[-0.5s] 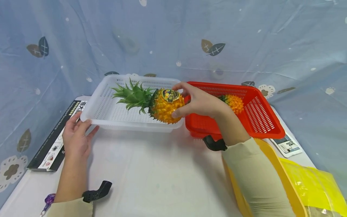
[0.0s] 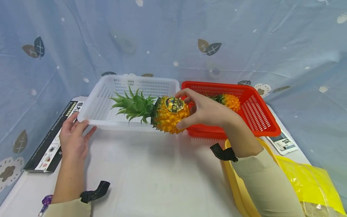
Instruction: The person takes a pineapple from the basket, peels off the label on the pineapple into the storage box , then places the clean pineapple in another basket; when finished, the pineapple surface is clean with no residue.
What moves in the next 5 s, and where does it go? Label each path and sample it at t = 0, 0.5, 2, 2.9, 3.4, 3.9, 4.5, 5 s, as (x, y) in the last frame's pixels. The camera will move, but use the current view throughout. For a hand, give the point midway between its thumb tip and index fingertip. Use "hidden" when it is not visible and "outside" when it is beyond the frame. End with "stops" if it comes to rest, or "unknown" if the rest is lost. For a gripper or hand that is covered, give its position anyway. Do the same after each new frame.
pineapple with green crown: (160, 113) (168, 129) (172, 158) (174, 158) stops
round black and yellow label: (175, 105) (183, 122) (183, 153) stops
left hand: (83, 116) (83, 115) (82, 115) (79, 116) (78, 109) (140, 129) (176, 157) (176, 159)
right hand: (176, 112) (185, 128) (186, 159) (187, 158) (186, 158) (187, 159) (187, 159) (186, 156)

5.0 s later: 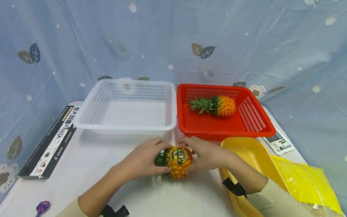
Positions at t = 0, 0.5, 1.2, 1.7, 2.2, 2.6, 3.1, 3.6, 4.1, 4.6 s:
round black and yellow label: (179, 156) (178, 157) (176, 158) (177, 156) (184, 154) (195, 151) (212, 149) (227, 144) (240, 145) (248, 154)
right hand: (181, 158) (179, 152) (180, 153) (180, 151) (187, 147) (200, 145) (217, 144) (233, 140) (247, 142) (254, 150)

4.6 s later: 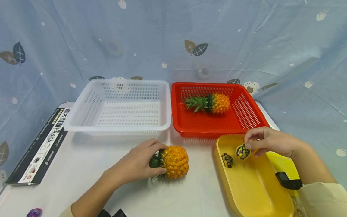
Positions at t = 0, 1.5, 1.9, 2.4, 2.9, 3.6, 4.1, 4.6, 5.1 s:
round black and yellow label: (243, 152) (242, 160) stops
right hand: (249, 147) (244, 156) (244, 154) (238, 152) (225, 149) (197, 147) (185, 151) (176, 159) (176, 161)

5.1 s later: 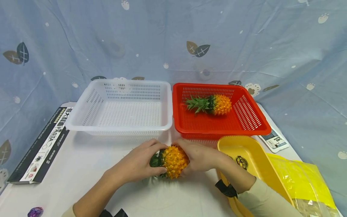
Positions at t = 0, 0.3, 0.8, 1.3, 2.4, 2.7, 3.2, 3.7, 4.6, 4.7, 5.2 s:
pineapple with green crown: (168, 162) (168, 161) (167, 161) (173, 158) (207, 123) (215, 112) (222, 110) (219, 115) (219, 121) stops
left hand: (168, 161) (168, 161) (168, 160) (167, 154) (114, 121) (98, 118) (76, 118) (70, 121) stops
right hand: (177, 162) (177, 161) (178, 160) (184, 155) (223, 121) (231, 113) (236, 110) (232, 115) (233, 120) stops

